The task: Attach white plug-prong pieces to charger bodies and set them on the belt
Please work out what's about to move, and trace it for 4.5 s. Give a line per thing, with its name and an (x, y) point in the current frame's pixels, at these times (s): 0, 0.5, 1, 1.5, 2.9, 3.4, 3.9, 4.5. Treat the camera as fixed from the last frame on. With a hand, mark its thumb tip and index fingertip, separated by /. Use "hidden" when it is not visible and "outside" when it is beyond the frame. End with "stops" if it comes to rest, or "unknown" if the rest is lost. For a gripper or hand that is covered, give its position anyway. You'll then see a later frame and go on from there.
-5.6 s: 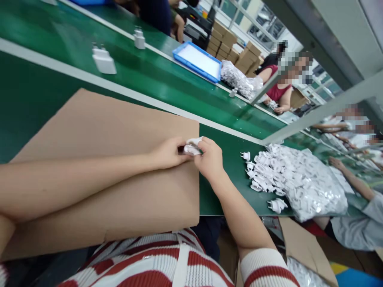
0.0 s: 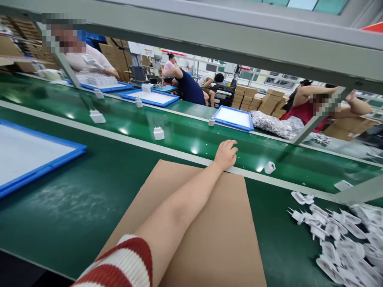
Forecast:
white charger body: (270, 167) (270, 167) (270, 167) (270, 167) (262, 161) (271, 199) (267, 220) (259, 228)
white plug-prong piece: hidden hidden hidden hidden (309, 219) (308, 225) (273, 233) (260, 222)
left hand: (233, 153)/(237, 153) (228, 152)/(234, 150) (220, 153)/(225, 146) (223, 155)/(226, 151) (236, 155)/(236, 147) (243, 184)/(243, 174) (242, 204)/(241, 191) (253, 222)/(245, 215)

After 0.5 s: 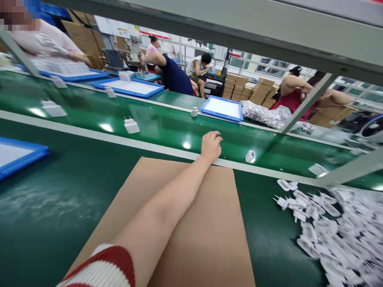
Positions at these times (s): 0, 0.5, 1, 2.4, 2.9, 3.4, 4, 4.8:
white charger body: (250, 157) (250, 157) (250, 157) (245, 152) (255, 190) (250, 214) (242, 229) (248, 231)
white plug-prong piece: hidden hidden hidden (323, 232) (322, 241) (271, 238) (249, 228) (252, 227)
left hand: (217, 144)/(223, 142) (209, 146)/(213, 138) (212, 148)/(215, 143) (224, 148)/(224, 139) (232, 176)/(232, 166) (230, 196)/(230, 183) (240, 214)/(233, 206) (239, 213)/(232, 207)

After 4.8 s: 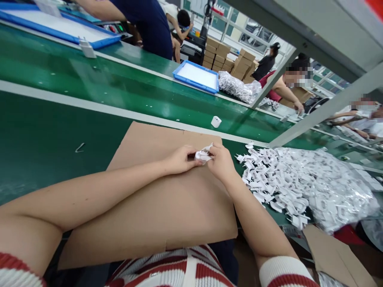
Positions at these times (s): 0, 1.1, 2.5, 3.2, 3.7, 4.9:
white charger body: (199, 156) (181, 106) outside stops
white plug-prong piece: (204, 155) hidden outside stops
white charger body: (216, 122) (216, 122) (204, 153) (198, 155) (215, 160) (211, 159)
white plug-prong piece: hidden (241, 151) (213, 151) (205, 154) (210, 155) (207, 144)
left hand: (204, 163)/(200, 161) (183, 112)/(181, 95) (209, 162)/(205, 159) (208, 162)/(202, 160) (204, 161)/(208, 152) (206, 155)/(205, 147)
right hand: (211, 159)/(204, 158) (236, 155)/(234, 146) (212, 151)/(213, 146) (213, 157)/(205, 156) (213, 158)/(206, 154) (208, 159)/(206, 145)

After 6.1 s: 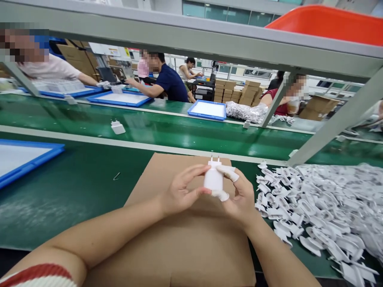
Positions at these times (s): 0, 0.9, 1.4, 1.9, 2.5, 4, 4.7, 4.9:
white charger body: (214, 181) (192, 136) (151, 132) stops
white plug-prong piece: (215, 164) (197, 135) (180, 132) (146, 128) stops
white charger body: hidden (258, 145) (258, 145) (258, 145) (258, 145) (258, 145) (233, 146) (233, 148)
white plug-prong piece: hidden hidden hidden (225, 172) (214, 183) hidden (232, 168) (233, 165)
left hand: (209, 191)/(211, 168) (200, 144)/(196, 134) (204, 141)/(201, 128) (254, 204)/(256, 203) (257, 244)/(250, 243) (249, 171)/(244, 169) (236, 149)/(232, 144) (232, 151)/(231, 149)
right hand: (216, 188)/(218, 168) (249, 167)/(255, 167) (251, 168)/(252, 172) (224, 173)/(224, 168) (211, 182)/(206, 178) unknown

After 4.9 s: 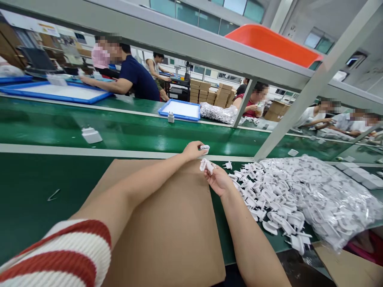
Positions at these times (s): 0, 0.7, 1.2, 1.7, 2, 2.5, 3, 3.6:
white charger body: (204, 148) (170, 179) (165, 180) (166, 181) (165, 182) (162, 177) (162, 177) (165, 179)
white plug-prong piece: (205, 165) (191, 178) stops
left hand: (206, 151)/(204, 149) (192, 185)/(187, 184) stops
right hand: (204, 168)/(207, 163) (193, 178)/(187, 179) (197, 181)/(188, 183) (197, 180)/(190, 181) (197, 179)/(190, 183) (195, 179)/(192, 183) (193, 178)/(187, 177) (193, 180)/(191, 182)

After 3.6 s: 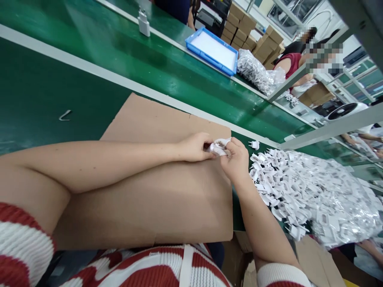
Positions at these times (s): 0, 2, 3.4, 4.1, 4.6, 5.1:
white charger body: (213, 148) (268, 154) (256, 164) (248, 167) (231, 145) (208, 100)
white plug-prong piece: (218, 147) (305, 130) (282, 167) (268, 172) (244, 144) (211, 93)
left hand: (218, 157)/(212, 153) (238, 153)/(239, 129) (225, 162)/(264, 145) (220, 164)/(260, 155) (218, 142)/(223, 134) (203, 102)/(202, 92)
right hand: (223, 151)/(219, 152) (233, 153)/(246, 134) (235, 159)/(232, 159) (232, 162)/(230, 163) (232, 141)/(237, 128) (249, 155)/(247, 147)

